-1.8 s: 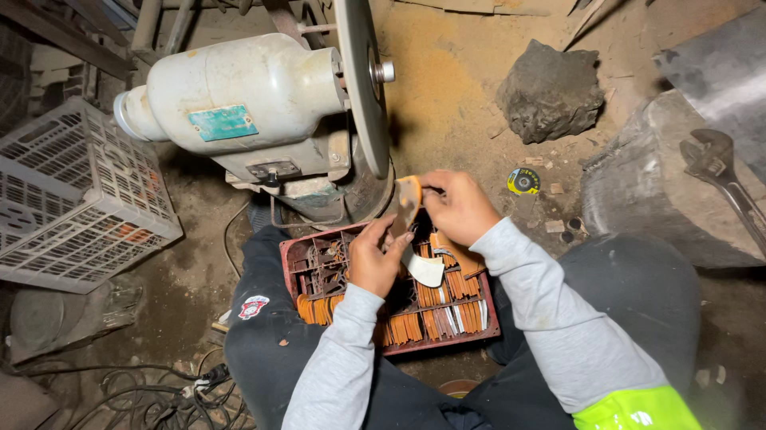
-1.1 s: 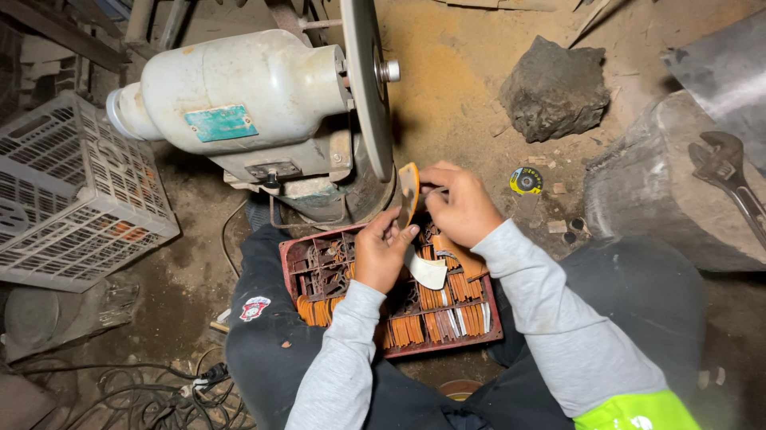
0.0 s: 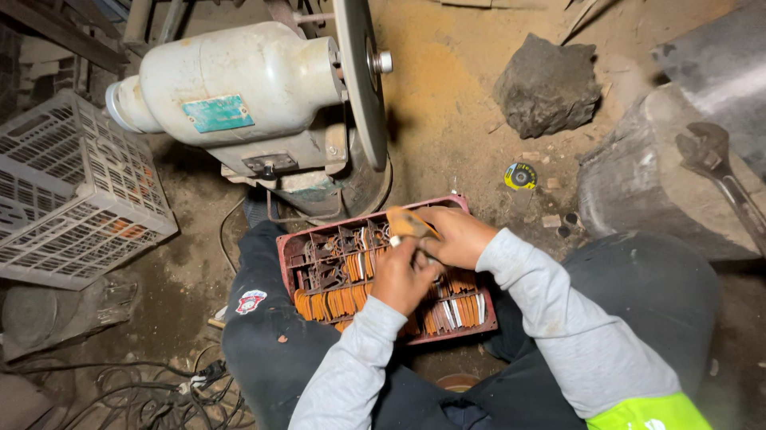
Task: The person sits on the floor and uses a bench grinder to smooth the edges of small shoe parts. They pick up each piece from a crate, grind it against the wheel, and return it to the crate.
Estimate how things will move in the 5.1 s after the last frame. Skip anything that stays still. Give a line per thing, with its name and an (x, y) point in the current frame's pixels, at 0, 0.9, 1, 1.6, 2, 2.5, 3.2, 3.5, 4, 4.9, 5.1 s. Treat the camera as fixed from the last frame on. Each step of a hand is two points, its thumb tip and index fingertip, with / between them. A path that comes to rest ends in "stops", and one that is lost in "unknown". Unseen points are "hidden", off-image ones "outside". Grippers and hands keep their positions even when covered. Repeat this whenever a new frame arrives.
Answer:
orange curved piece with dark smudges: (410, 223) (390, 158) (388, 153) (405, 204) (393, 159) (395, 210) (464, 243) (462, 243) (459, 244) hidden hidden
white curved shoe piece: (424, 257) (424, 257) (424, 257) (424, 257) (424, 257) (424, 257) (424, 259) (425, 262) (424, 259) (420, 204) (416, 187)
left hand: (441, 264)/(427, 246) (397, 195)/(406, 184) (394, 190)/(404, 181) (410, 236)/(395, 213) (399, 194)/(407, 196) (401, 237)/(378, 210) (416, 265)/(416, 243) (409, 268)/(422, 247) (401, 261)/(417, 242) (426, 240)/(404, 206) (418, 223)/(404, 196)
right hand: (422, 242)/(410, 216) (412, 172)/(394, 153) (412, 168)/(391, 149) (433, 203)/(412, 203) (412, 173)/(395, 155) (425, 221)/(411, 216) (471, 227)/(468, 215) (468, 228)/(465, 218) (464, 227)/(467, 215) (418, 214)/(428, 198) (411, 199)/(426, 173)

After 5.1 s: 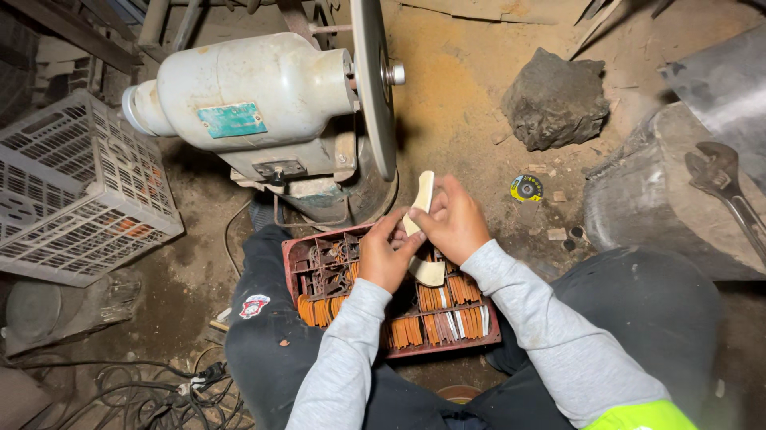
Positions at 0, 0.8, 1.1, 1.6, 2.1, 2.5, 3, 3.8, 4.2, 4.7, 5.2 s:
white curved shoe piece: (421, 202) (397, 173) (403, 206) (396, 155) (415, 227) (421, 232) (399, 165) (407, 197) (400, 168) (411, 196) (397, 171)
left hand: (422, 237)/(408, 209) (406, 209)/(408, 195) (410, 240)/(393, 214) (403, 190)/(407, 190) (433, 258)/(410, 242) (415, 250)/(388, 217) (408, 194)/(414, 205) (407, 223)/(398, 213) (406, 201)/(410, 209) (414, 222)/(407, 215) (409, 201)/(415, 199)
right hand: (416, 212)/(431, 186) (418, 192)/(402, 161) (427, 204)/(412, 193) (418, 175)/(400, 139) (429, 253)/(415, 222) (435, 233)/(427, 212) (417, 173)/(404, 153) (434, 196)/(417, 194) (418, 176)/(401, 155) (439, 192)/(424, 184) (421, 185)/(401, 157)

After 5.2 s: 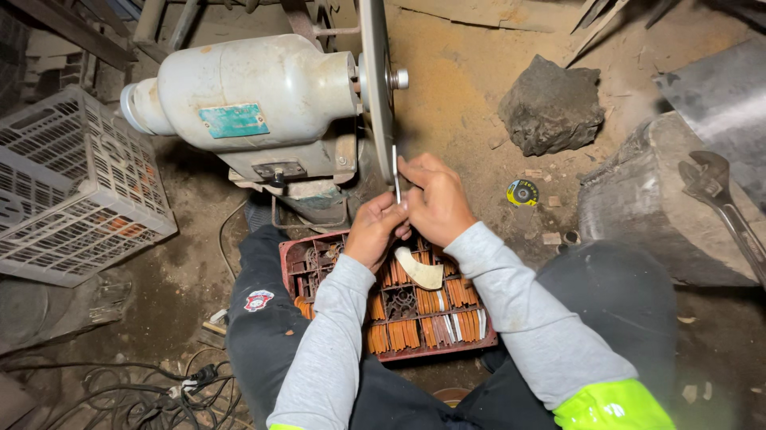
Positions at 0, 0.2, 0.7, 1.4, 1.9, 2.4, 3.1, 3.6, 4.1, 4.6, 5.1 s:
white curved shoe piece: (396, 176) (411, 214) (420, 203) (397, 161) (411, 237) (470, 257) (467, 265) (473, 270) stops
white curved shoe piece: (420, 271) (420, 271) (420, 271) (420, 271) (420, 271) (420, 271) (421, 274) (434, 245) (398, 173) (397, 173) (402, 189)
left hand: (407, 205)/(413, 203) (400, 230)/(392, 217) (432, 239)/(402, 202) (404, 199)/(410, 189) (405, 256)/(389, 226) (413, 276)/(409, 248) (400, 270)/(413, 255) (426, 270)/(414, 240) (408, 211)/(408, 197) (403, 210)/(406, 198) (407, 224)/(405, 208)
right hand: (420, 190)/(401, 162) (445, 199)/(420, 200) (424, 211)/(434, 202) (413, 185)/(399, 145) (435, 238)/(420, 224) (470, 241)/(464, 228) (468, 240)/(471, 235) (435, 233)/(442, 223) (413, 184)/(402, 158) (415, 189)/(401, 159) (424, 191)/(409, 171)

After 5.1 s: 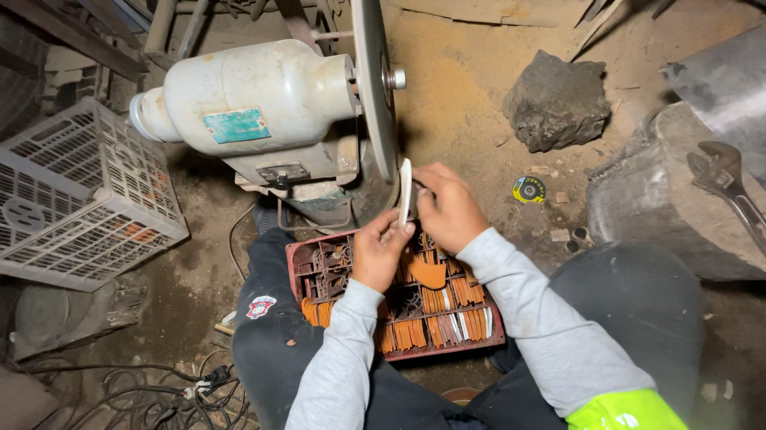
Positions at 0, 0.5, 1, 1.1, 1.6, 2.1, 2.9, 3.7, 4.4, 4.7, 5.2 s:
white curved shoe piece: (405, 192) (399, 168) (412, 205) (409, 193) (399, 167) (417, 235) (400, 179) (408, 211) (400, 202) (411, 206) (396, 175)
left hand: (412, 227)/(409, 211) (406, 201)/(412, 202) (417, 238)/(408, 221) (419, 229)/(413, 213) (404, 204)/(410, 203) (450, 276)/(434, 256) (415, 209)/(418, 198) (419, 242)/(401, 221) (414, 230)/(418, 214) (426, 235)/(419, 212) (407, 206)/(416, 200)
right hand: (427, 193)/(411, 173) (417, 183)/(403, 150) (437, 199)/(422, 188) (428, 193)/(411, 174) (415, 185)/(404, 150) (430, 247)/(419, 225) (422, 183)/(407, 167) (436, 205)/(418, 210) (420, 207)/(405, 196) (434, 205)/(418, 196) (420, 189)/(402, 166)

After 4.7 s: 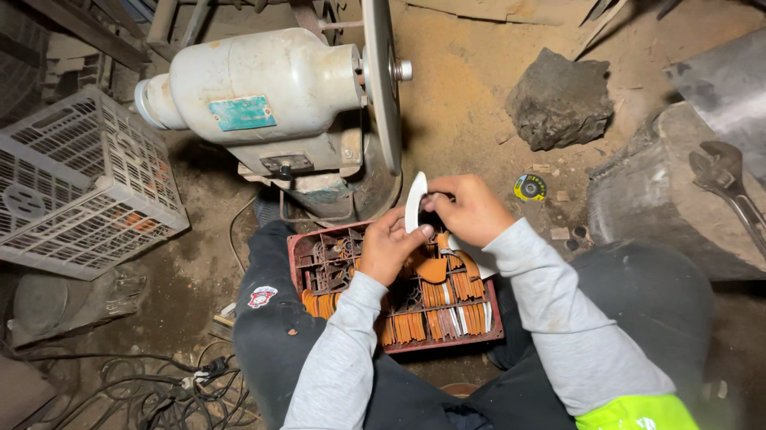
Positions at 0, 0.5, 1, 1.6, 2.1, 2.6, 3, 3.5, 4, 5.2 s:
white curved shoe piece: (414, 201) (400, 168) (418, 227) (476, 253) (470, 255) stops
plain orange curved shoe piece: (431, 269) (431, 269) (431, 269) (431, 269) (427, 267) (422, 264) (412, 230) (415, 201) (403, 161) (403, 181)
left hand: (427, 230)/(421, 207) (410, 200)/(419, 194) (418, 250)/(401, 219) (432, 251)/(421, 233) (404, 263)/(413, 241) (404, 273)/(410, 254) (410, 248)/(399, 219) (428, 240)/(423, 215) (411, 193)/(419, 184) (413, 217)/(415, 197)
right hand: (437, 199)/(421, 191) (423, 184)/(406, 161) (447, 220)/(424, 208) (477, 241)/(471, 228) (472, 239)/(475, 228) (449, 235)/(449, 214) (420, 248)/(422, 237) (420, 202)/(419, 187) (422, 178)/(408, 150) (424, 195)/(406, 167)

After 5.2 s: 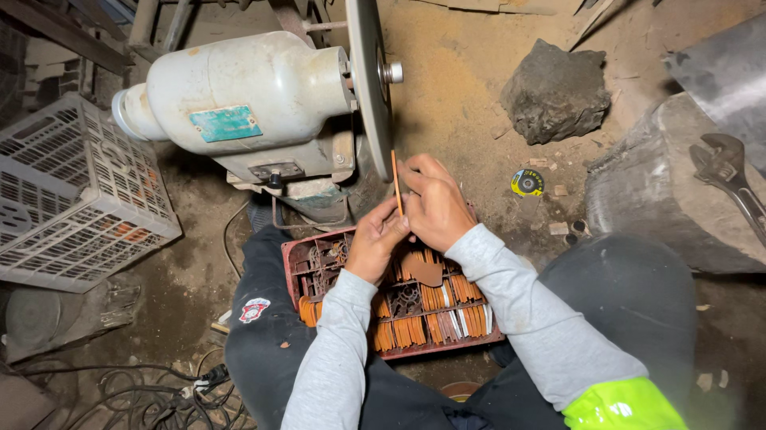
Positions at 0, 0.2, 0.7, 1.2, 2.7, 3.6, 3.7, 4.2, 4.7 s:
plain orange curved shoe piece: (397, 183) (409, 209) (395, 160) (403, 222) (397, 163) (396, 159) (397, 161) (410, 197) (396, 169)
left hand: (409, 220)/(410, 198) (419, 245)/(411, 216) (405, 194)/(414, 185) (425, 256)/(412, 234) (404, 193)/(414, 198) (403, 190)/(411, 192) (402, 194)/(412, 196) (412, 224)/(402, 216) (402, 203)/(411, 205)
right hand: (419, 197)/(400, 169) (430, 210)/(414, 199) (412, 175)/(397, 142) (428, 235)/(405, 221) (416, 177)/(396, 149) (417, 173)/(399, 144) (416, 179)/(400, 149) (436, 201)/(417, 199) (416, 188)/(399, 164)

